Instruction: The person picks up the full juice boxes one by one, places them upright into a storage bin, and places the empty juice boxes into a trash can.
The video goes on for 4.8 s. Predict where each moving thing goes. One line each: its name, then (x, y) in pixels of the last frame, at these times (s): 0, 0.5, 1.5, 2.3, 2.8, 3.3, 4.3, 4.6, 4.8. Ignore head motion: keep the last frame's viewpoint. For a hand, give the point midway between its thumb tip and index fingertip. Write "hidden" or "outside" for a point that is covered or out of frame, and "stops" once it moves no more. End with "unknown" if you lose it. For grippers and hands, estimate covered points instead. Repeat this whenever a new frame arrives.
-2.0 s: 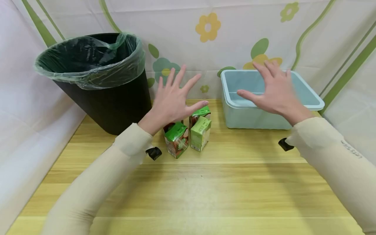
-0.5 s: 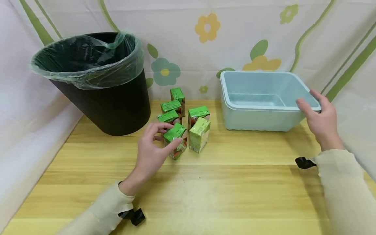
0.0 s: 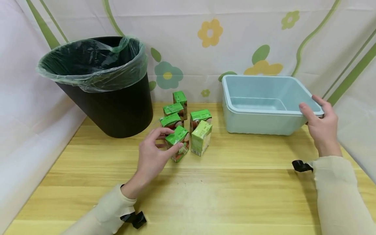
green and red juice box: (178, 143) (178, 143) (176, 138) (183, 115) (193, 102) (200, 91) (228, 78) (234, 77) (239, 78)
left hand: (178, 139) (180, 140) (174, 133) (178, 108) (187, 93) (194, 80) (225, 68) (232, 66) (237, 68)

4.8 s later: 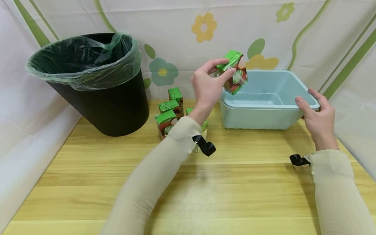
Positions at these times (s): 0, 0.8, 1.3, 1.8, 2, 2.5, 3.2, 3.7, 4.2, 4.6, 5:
green and red juice box: (234, 72) (246, 84) (248, 86) (254, 94) (253, 96) (253, 98) (242, 99) stops
left hand: (232, 63) (247, 76) (251, 80) (254, 91) (252, 94) (247, 95) (246, 73) (227, 66) (206, 85) (197, 111) (201, 126)

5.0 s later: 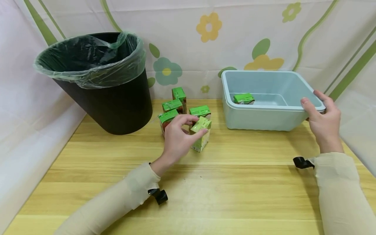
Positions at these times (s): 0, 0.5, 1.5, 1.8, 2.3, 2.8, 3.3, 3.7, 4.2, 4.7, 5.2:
light green and yellow juice box: (201, 134) (202, 135) (205, 135) (211, 124) (217, 93) (225, 89) (232, 87) (234, 87) (245, 82) (255, 78) (256, 77)
left hand: (204, 125) (203, 130) (204, 132) (206, 121) (209, 87) (220, 80) (227, 76) (232, 74) (245, 67) (255, 62) (256, 64)

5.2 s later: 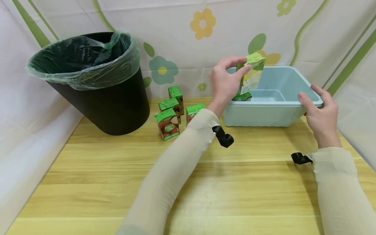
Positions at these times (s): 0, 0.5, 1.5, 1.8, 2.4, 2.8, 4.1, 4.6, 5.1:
light green and yellow juice box: (251, 74) (267, 81) (267, 92) (266, 94) (263, 97) stops
left hand: (251, 60) (266, 69) (267, 86) (262, 90) (263, 83) (256, 74) (199, 88) (194, 102) (194, 109)

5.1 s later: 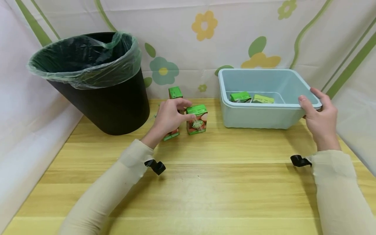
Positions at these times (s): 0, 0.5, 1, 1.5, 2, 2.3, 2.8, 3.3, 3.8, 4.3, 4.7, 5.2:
green and red juice box: (197, 119) (197, 120) (198, 120) (200, 109) (203, 97) (205, 89) (214, 83) (219, 80) (219, 78) (226, 74) (234, 66) (237, 68)
left hand: (194, 110) (195, 112) (196, 110) (197, 100) (197, 88) (198, 80) (206, 73) (211, 68) (213, 65) (223, 61) (231, 57) (232, 61)

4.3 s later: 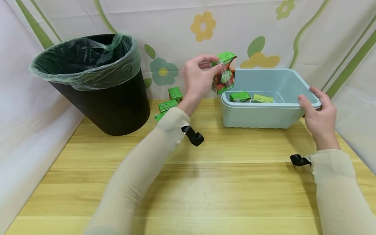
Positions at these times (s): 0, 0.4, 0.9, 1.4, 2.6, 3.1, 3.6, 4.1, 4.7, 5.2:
green and red juice box: (224, 74) (232, 66) (235, 68) (234, 83) (239, 86) (239, 90) (235, 90) stops
left hand: (221, 61) (230, 57) (231, 61) (231, 76) (237, 83) (236, 87) (237, 81) (236, 76) (202, 64) (123, 49)

